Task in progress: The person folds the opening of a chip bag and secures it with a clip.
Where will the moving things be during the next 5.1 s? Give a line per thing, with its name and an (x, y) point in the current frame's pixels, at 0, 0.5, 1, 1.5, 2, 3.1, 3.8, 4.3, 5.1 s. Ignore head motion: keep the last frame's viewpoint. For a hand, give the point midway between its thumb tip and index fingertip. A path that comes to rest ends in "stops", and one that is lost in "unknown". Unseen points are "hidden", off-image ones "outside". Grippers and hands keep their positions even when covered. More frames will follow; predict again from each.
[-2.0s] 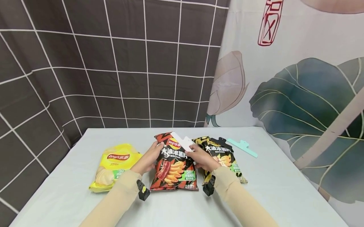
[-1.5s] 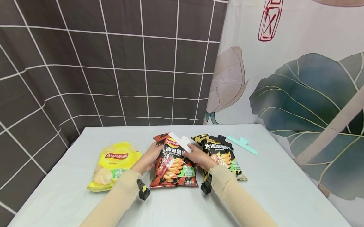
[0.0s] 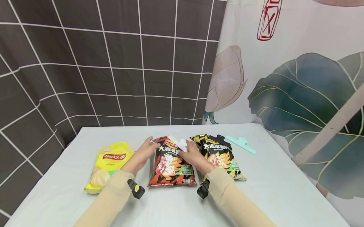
yellow Lay's chip bag: (112, 166) (112, 166) (112, 166) (112, 166) (113, 168) (114, 166) (125, 157) (145, 154) (175, 166)
left hand: (157, 141) (141, 137) (110, 142) (97, 149) (101, 152) (105, 149) (112, 138) (130, 135) (163, 148)
right hand: (185, 146) (168, 141) (147, 151) (141, 160) (133, 165) (132, 165) (142, 156) (162, 155) (193, 166)

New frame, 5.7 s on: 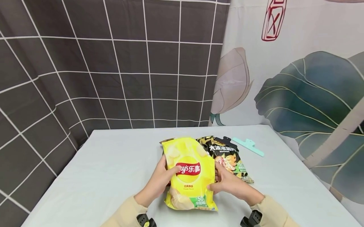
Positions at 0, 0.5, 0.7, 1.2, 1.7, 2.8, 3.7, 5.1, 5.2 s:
left hand: (180, 159) (181, 164) (181, 165) (176, 158) (171, 148) (188, 143) (192, 148) stops
right hand: (209, 176) (209, 178) (210, 178) (210, 177) (211, 168) (212, 162) (212, 162) (210, 167) (210, 167)

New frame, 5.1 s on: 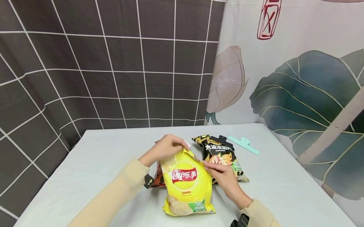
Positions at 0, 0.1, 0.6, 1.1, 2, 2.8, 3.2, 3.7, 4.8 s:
mint green bag clip: (243, 144) (243, 144) (243, 144) (243, 144) (243, 144) (243, 144) (243, 144) (243, 144) (238, 137)
right hand: (206, 167) (207, 167) (205, 169) (204, 168) (205, 167) (223, 147) (239, 135) (247, 137) (248, 142)

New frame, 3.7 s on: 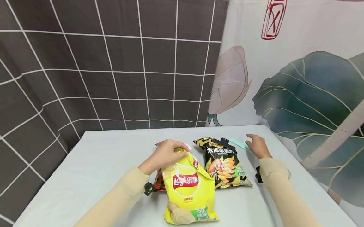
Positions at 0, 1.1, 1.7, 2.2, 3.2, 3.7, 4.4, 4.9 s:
mint green bag clip: (242, 145) (243, 143) (248, 146) (246, 142) (217, 147) (206, 159) (203, 164) (202, 166)
right hand: (250, 139) (251, 144) (255, 142) (254, 137) (230, 137) (218, 148) (212, 155) (211, 155)

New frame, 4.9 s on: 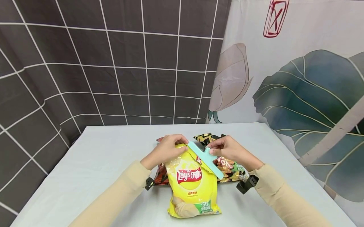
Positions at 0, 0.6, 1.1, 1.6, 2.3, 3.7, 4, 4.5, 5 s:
yellow Lay's chip bag: (192, 182) (192, 182) (192, 182) (193, 182) (193, 183) (194, 184) (192, 185) (181, 183) (157, 175)
mint green bag clip: (206, 158) (203, 159) (202, 160) (202, 160) (203, 160) (205, 163) (204, 164) (195, 161) (171, 152)
left hand: (190, 147) (188, 145) (189, 146) (190, 146) (188, 144) (175, 158) (178, 163) (167, 158) (143, 151)
right hand: (211, 151) (207, 151) (207, 153) (206, 154) (206, 154) (210, 159) (209, 160) (200, 156) (179, 154)

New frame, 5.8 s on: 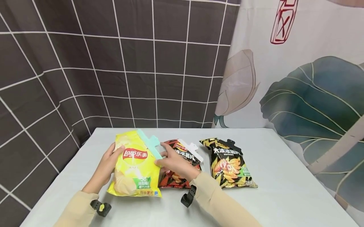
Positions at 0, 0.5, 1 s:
right hand: (158, 153) (148, 156) (146, 158)

